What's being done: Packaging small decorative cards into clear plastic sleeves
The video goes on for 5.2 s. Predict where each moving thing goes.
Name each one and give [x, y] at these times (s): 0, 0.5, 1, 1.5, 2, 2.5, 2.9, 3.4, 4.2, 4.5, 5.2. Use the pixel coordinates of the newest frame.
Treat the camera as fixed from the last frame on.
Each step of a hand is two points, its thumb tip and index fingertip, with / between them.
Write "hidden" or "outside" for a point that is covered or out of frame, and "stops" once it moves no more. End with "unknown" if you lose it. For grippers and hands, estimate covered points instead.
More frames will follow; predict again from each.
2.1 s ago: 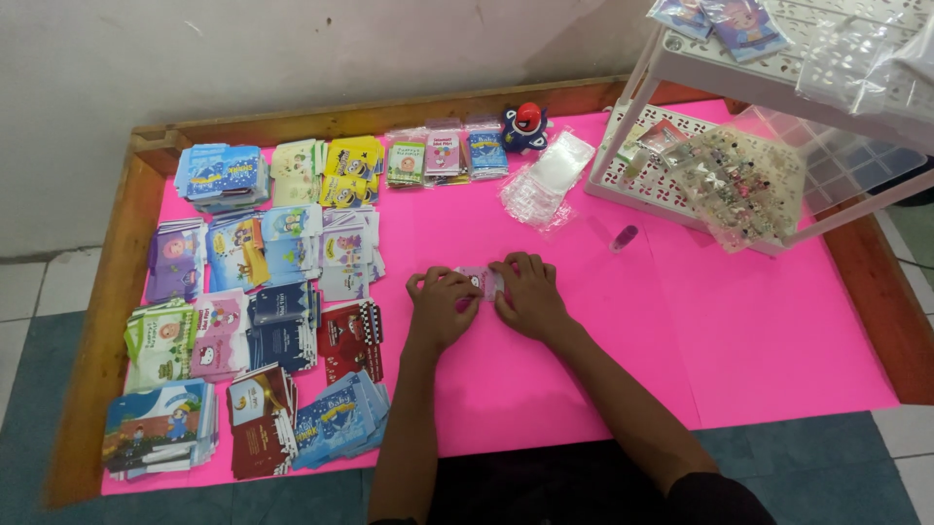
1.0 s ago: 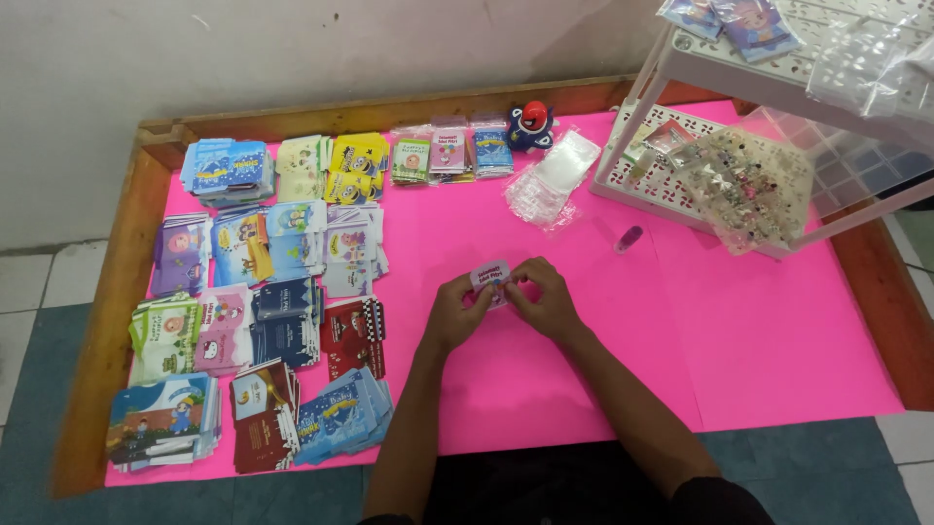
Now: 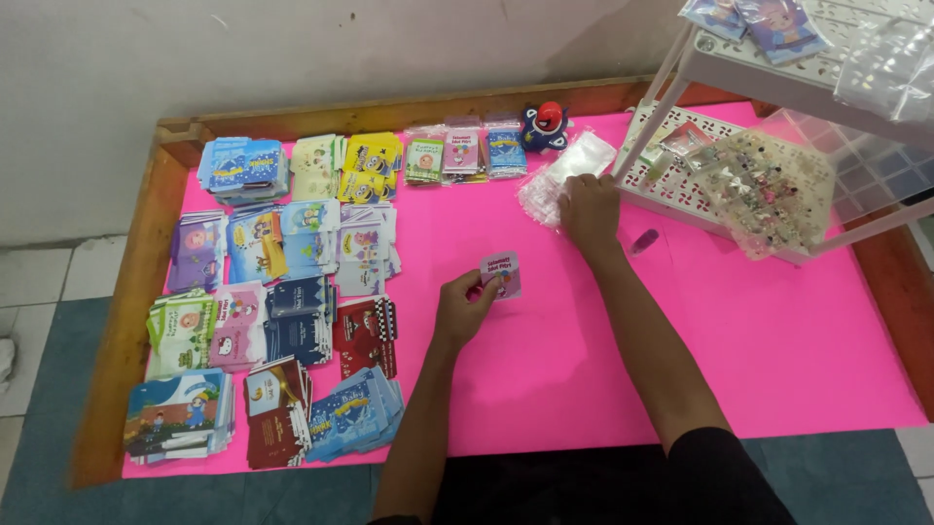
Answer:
pink cartoon card: [501, 276] [506, 280] [505, 277] [512, 292] [506, 300] [524, 273] [517, 293] [513, 294] [530, 254] [521, 264] [509, 295]
clear plastic sleeve: [562, 198] [547, 226] [516, 251] [483, 254] [484, 265] [489, 268] [496, 270] [502, 271] [505, 283] stops
left hand: [497, 285]/[496, 292] [503, 287]/[501, 286] [502, 286]/[504, 280] [485, 279]/[493, 265] [479, 270]/[488, 261] [489, 274]/[493, 267] [487, 275]/[486, 255] [496, 279]/[505, 265] [507, 283]/[511, 280] stops
right hand: [563, 198]/[571, 185] [547, 224]/[542, 229] [540, 259]/[539, 243] [522, 287]/[524, 285] [512, 296]/[516, 297] [531, 273]/[532, 274] [519, 287]/[524, 289] [519, 288]/[524, 289] [540, 253]/[539, 257] [527, 264]/[529, 266] [515, 279]/[513, 268]

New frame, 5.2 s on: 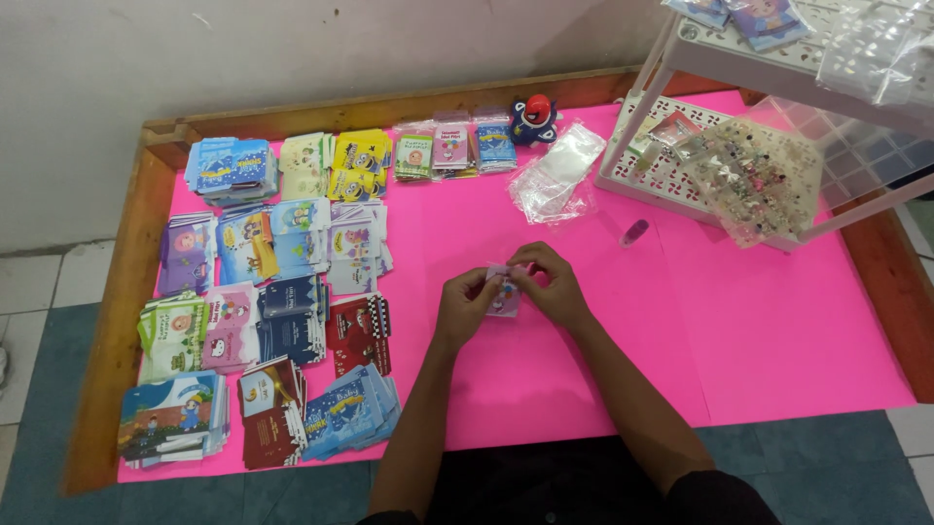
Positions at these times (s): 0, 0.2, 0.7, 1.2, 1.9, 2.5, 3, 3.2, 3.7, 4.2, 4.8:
pink cartoon card: [504, 290] [500, 293] [502, 273] [496, 232] [451, 147] stops
clear plastic sleeve: [504, 280] [501, 281] [502, 263] [496, 224] [452, 142] stops
blue starry card: [343, 408] [343, 408] [343, 408] [343, 408] [343, 408] [343, 408] [343, 408] [343, 408] [349, 407] [340, 411] [509, 266]
left hand: [499, 282]/[504, 276] [494, 277]/[501, 270] [487, 272]/[489, 265] [473, 265]/[485, 263] [491, 276]/[495, 268] [493, 275]/[500, 270] [503, 282]/[508, 279] [496, 282]/[498, 273] [374, 407]/[338, 399] [327, 413]/[313, 395] [493, 262]/[481, 242]
right hand: [509, 274]/[508, 263] [502, 288]/[503, 268] [515, 271]/[532, 225] [513, 245]/[513, 236] [459, 162]/[464, 153] [505, 255]/[499, 244] [514, 275]/[507, 266] [514, 277]/[507, 269] [515, 280]/[507, 268] [515, 280]/[508, 270] [521, 273]/[526, 263]

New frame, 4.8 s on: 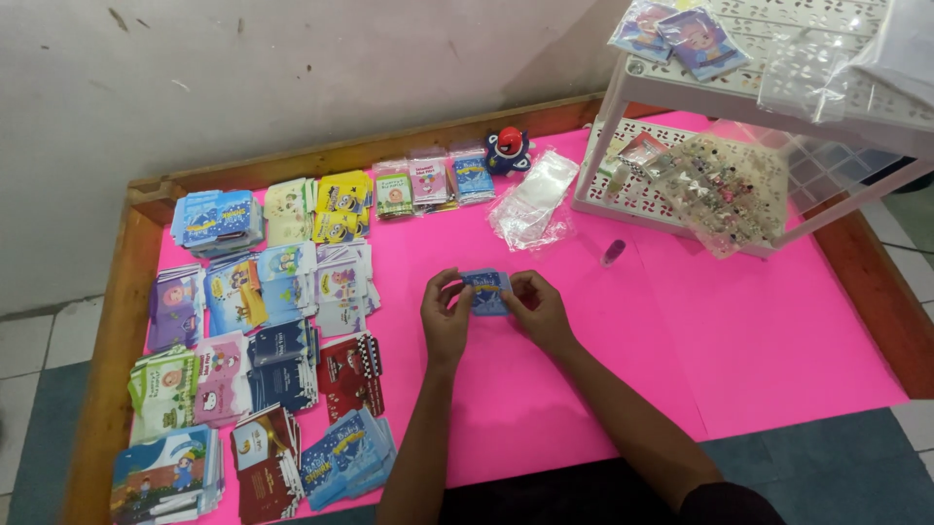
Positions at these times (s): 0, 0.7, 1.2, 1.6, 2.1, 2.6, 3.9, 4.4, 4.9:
left hand: [471, 289]/[458, 270] [486, 312]/[484, 307] [477, 316]/[476, 313] [467, 317]/[467, 314] [473, 327]/[491, 323] [478, 324]/[494, 320] [464, 317]/[469, 310] [468, 300]/[429, 253] [483, 309]/[476, 289]
right hand: [500, 297]/[504, 287] [490, 313]/[490, 309] [487, 315]/[487, 309] [494, 313]/[494, 296] [523, 300]/[511, 283] [509, 306]/[508, 298] [509, 310]/[501, 284] stops

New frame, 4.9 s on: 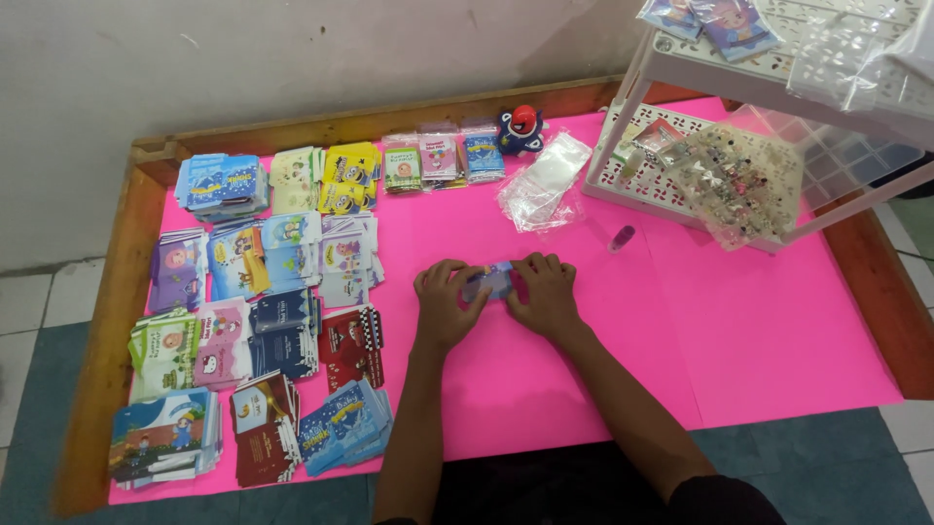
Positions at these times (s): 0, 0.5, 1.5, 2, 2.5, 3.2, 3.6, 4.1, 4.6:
purple glue stick: [622, 238] [622, 238] [622, 238] [622, 238] [622, 238] [622, 238] [622, 238] [556, 253] [518, 292]
left hand: [489, 293]/[483, 271] [480, 292]/[481, 282] [478, 293]/[483, 276] [479, 295]/[474, 277] [484, 303]/[476, 277] [469, 296]/[472, 279] [467, 289]/[467, 283] [466, 288]/[465, 286] [464, 288]/[461, 288]
right hand: [516, 295]/[511, 269] [515, 294]/[509, 266] [492, 296]/[486, 270] [494, 294]/[490, 274] [500, 294]/[504, 274] [499, 291]/[491, 279] [609, 237]/[656, 222] [546, 257]/[550, 233] [507, 295]/[508, 282]

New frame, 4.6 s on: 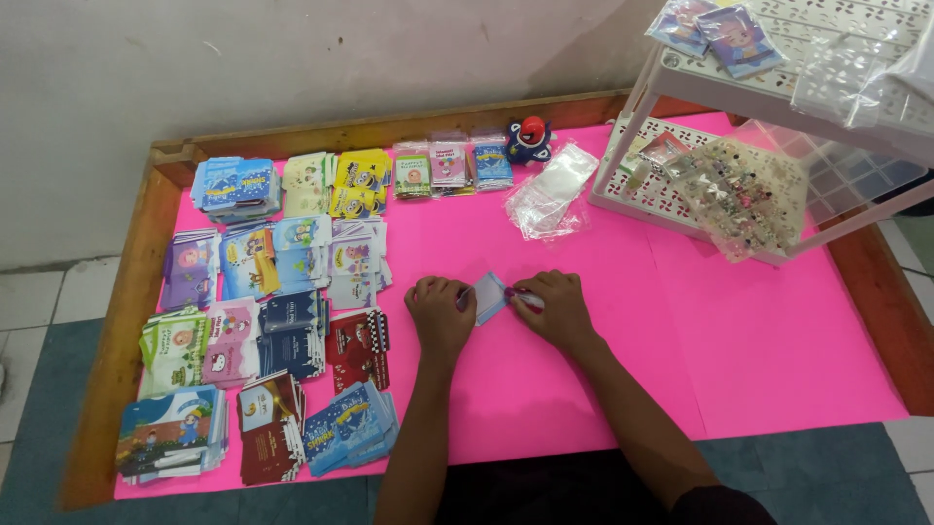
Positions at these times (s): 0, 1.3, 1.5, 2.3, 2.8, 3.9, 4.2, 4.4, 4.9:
purple glue stick: [525, 298] [521, 303] [512, 309] [503, 317] [517, 296] [501, 276] [569, 246] [634, 244] [631, 247]
left hand: [471, 293]/[468, 292] [470, 291]/[468, 290] [470, 291]/[467, 290] [469, 289]/[462, 285] [470, 288]/[463, 284] [469, 287]/[461, 283] [476, 292]/[466, 273] [496, 306]/[474, 258] [502, 306]/[498, 301]
right hand: [514, 301]/[515, 288] [509, 303]/[517, 294] [501, 311]/[507, 301] [490, 318]/[494, 309] [506, 298]/[512, 286] [492, 279]/[500, 265] [555, 252]/[560, 239] [615, 243]/[636, 234] [613, 251]/[630, 236]

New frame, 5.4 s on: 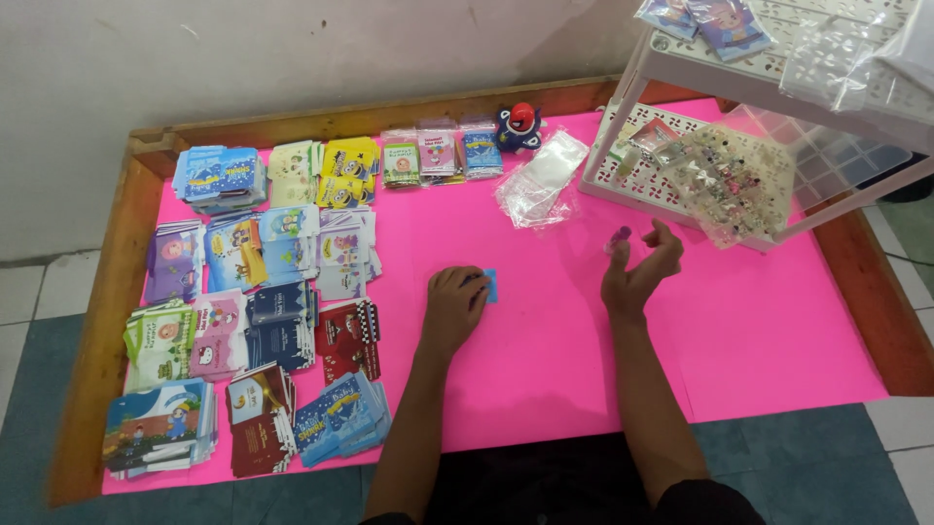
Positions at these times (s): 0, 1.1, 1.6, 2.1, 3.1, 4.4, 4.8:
left hand: [486, 291]/[488, 283] [480, 298]/[473, 278] [476, 301]/[467, 279] [476, 305]/[473, 296] [479, 282]/[475, 304] [476, 277]/[479, 280] [476, 279]/[479, 281]
right hand: [620, 237]/[652, 217] [484, 294]/[479, 275] [494, 298]/[487, 272] [493, 294]/[485, 273] [491, 276]/[492, 279] [518, 232]/[530, 204] [530, 220]/[534, 216]

